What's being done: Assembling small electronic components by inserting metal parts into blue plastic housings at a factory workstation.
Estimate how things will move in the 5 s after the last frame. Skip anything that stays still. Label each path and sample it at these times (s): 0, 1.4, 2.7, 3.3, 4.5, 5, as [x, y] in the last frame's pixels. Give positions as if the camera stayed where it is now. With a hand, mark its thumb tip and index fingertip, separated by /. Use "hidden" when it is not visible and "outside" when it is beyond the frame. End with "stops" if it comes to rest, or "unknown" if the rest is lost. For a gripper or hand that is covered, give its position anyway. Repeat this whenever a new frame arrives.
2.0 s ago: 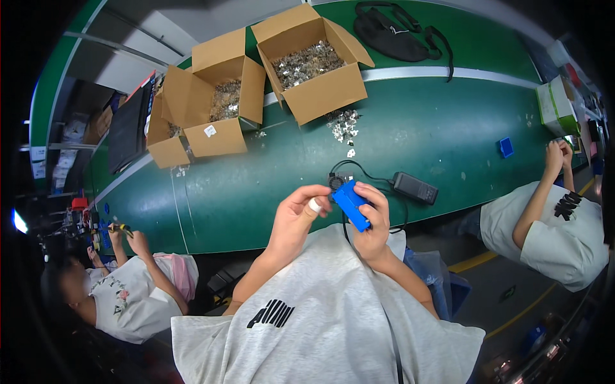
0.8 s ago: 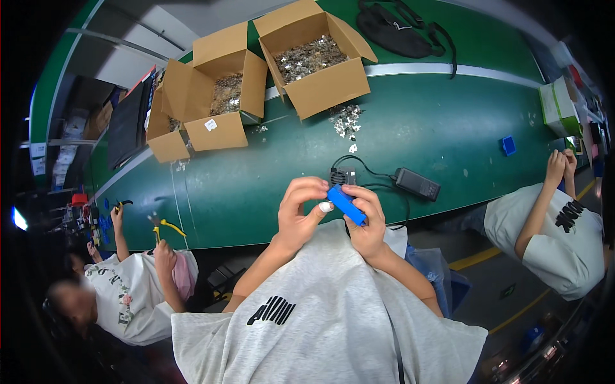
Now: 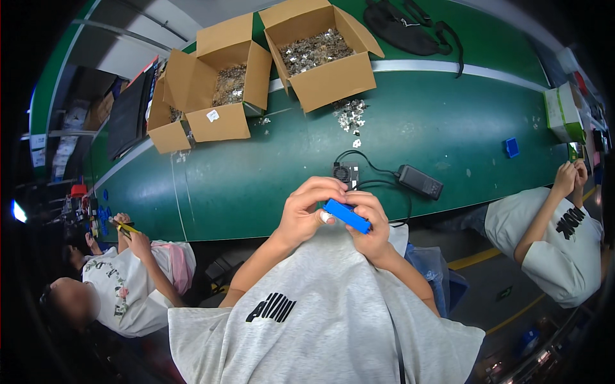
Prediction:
blue plastic battery housing: [347, 216] [350, 193] [346, 239] [345, 242] [327, 190] [323, 177]
left hand: [336, 222]/[343, 197] [335, 178]/[336, 172] [326, 249]/[350, 217] [332, 253]/[351, 223] [310, 183]/[309, 176] [281, 149]/[283, 146]
right hand: [339, 223]/[353, 209] [357, 187]/[349, 185] [337, 238]/[352, 228] [335, 244]/[352, 238] [331, 188]/[333, 190] [325, 170]/[325, 175]

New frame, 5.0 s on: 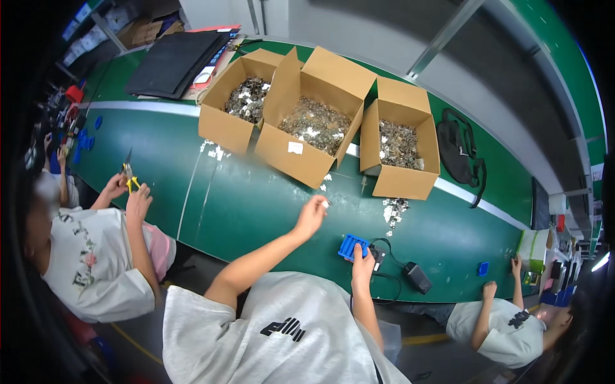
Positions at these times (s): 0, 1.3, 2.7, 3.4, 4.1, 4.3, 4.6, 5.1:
blue plastic battery housing: [353, 249] [313, 250] [362, 274] [361, 280] stops
handful of small metal contacts: hidden [321, 151] [307, 187] [328, 190] [324, 189] [325, 190] [328, 194] [330, 197]
left hand: [327, 208]/[329, 206] [317, 165]/[321, 149] [319, 180]/[314, 182] [319, 177]/[318, 178] [352, 214]/[361, 199] [335, 206]/[343, 190] [322, 196]/[329, 189] [335, 199]/[338, 196]
right hand: [358, 245]/[353, 248] [319, 242]/[317, 237] [377, 273]/[360, 265] [377, 279]/[362, 272] [376, 279]/[361, 273] [375, 282]/[360, 276] [373, 275]/[358, 269] [374, 277]/[359, 269]

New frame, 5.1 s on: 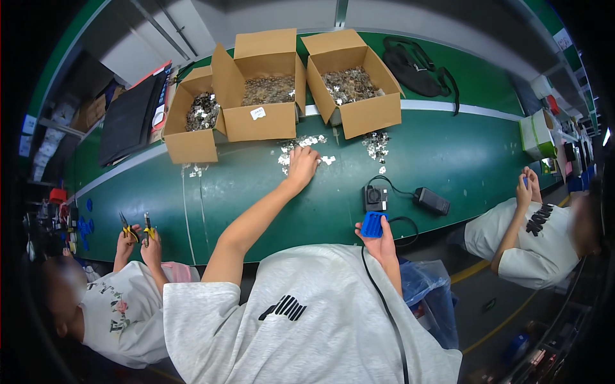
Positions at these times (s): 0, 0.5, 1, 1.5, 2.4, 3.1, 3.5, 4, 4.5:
blue plastic battery housing: [373, 225] [353, 200] [343, 202] [365, 211] [352, 214] [351, 231] [363, 234] [392, 223] [398, 203]
small metal contact: hidden [333, 199] [319, 195] [345, 193] [341, 197] hidden hidden hidden hidden
left hand: [317, 161]/[318, 157] [328, 201]/[335, 194] [323, 196]/[324, 190] [337, 194]/[342, 188] [339, 195]/[344, 192] [333, 225]/[352, 211] [338, 229]/[357, 202] [278, 226]/[253, 221] [332, 213]/[330, 204]
right hand: [386, 216]/[368, 215] [369, 190]/[349, 188] [358, 197]/[345, 195] [377, 205]/[363, 200] [360, 213]/[356, 205] [345, 239]/[356, 222] [351, 235]/[363, 220] [394, 221]/[391, 207] [400, 200]/[392, 189]

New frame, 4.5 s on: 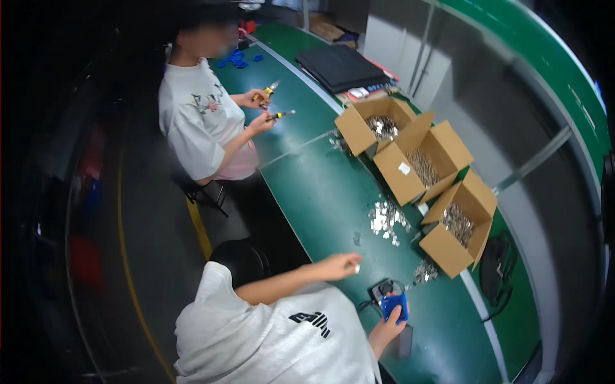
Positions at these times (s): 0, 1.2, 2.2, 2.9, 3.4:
blue plastic battery housing: [394, 307] [399, 326] [420, 341] [414, 335] [408, 335]
left hand: [358, 263]/[363, 260] [407, 318]/[404, 315] [424, 318]/[424, 319] [419, 322]/[421, 323] [417, 326]/[419, 325]
right hand: [398, 306]/[401, 298] [397, 325]/[404, 318] [417, 334]/[429, 337] [410, 329]/[426, 331] [402, 328]/[414, 329]

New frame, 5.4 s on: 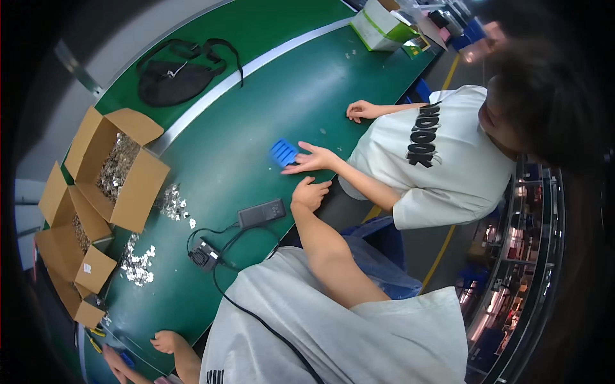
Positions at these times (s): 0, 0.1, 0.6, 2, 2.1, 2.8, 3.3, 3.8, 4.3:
blue plastic battery housing: [283, 153] [283, 153] [283, 153] [287, 214] [283, 205] [199, 274] [221, 260] [259, 260] [260, 269]
left hand: [153, 337]/[150, 340] [155, 333]/[151, 335] [156, 334]/[152, 337] [125, 266]/[124, 267] [123, 268]/[123, 269] [165, 264]/[160, 257] [186, 210]/[180, 204] [174, 212]/[172, 207] [173, 216]/[169, 213]
right hand: [317, 176]/[335, 182] [313, 178]/[331, 182] [317, 176]/[334, 181] [241, 170]/[258, 164] [238, 174]/[258, 165] [240, 182]/[250, 183] [255, 177]/[262, 179] [247, 182]/[249, 179] [245, 185]/[246, 183]

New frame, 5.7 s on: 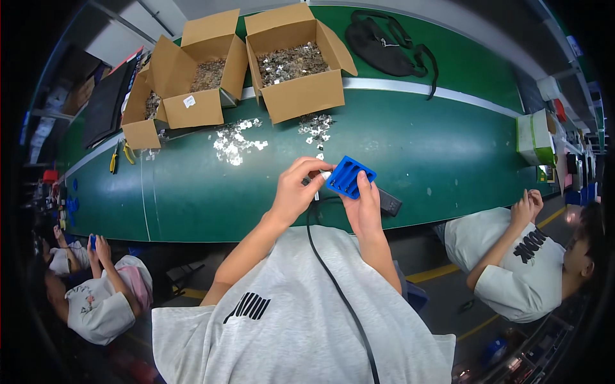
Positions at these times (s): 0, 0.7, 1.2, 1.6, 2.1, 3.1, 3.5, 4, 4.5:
blue plastic battery housing: [350, 178] [355, 184] [346, 187] [356, 185] [336, 195] [335, 202] stops
left hand: [324, 177]/[330, 167] [326, 183]/[332, 175] [317, 180]/[322, 175] [330, 183]/[332, 180] [327, 176]/[332, 170] [336, 190]/[339, 186] [332, 196]/[335, 189] stops
right hand: [364, 172]/[348, 165] [371, 179]/[354, 174] [357, 180]/[347, 179] [370, 183]/[356, 177] [352, 187]/[335, 182] [346, 191]/[331, 183] [344, 194]/[331, 194] [353, 192]/[328, 191] [349, 194]/[329, 188]

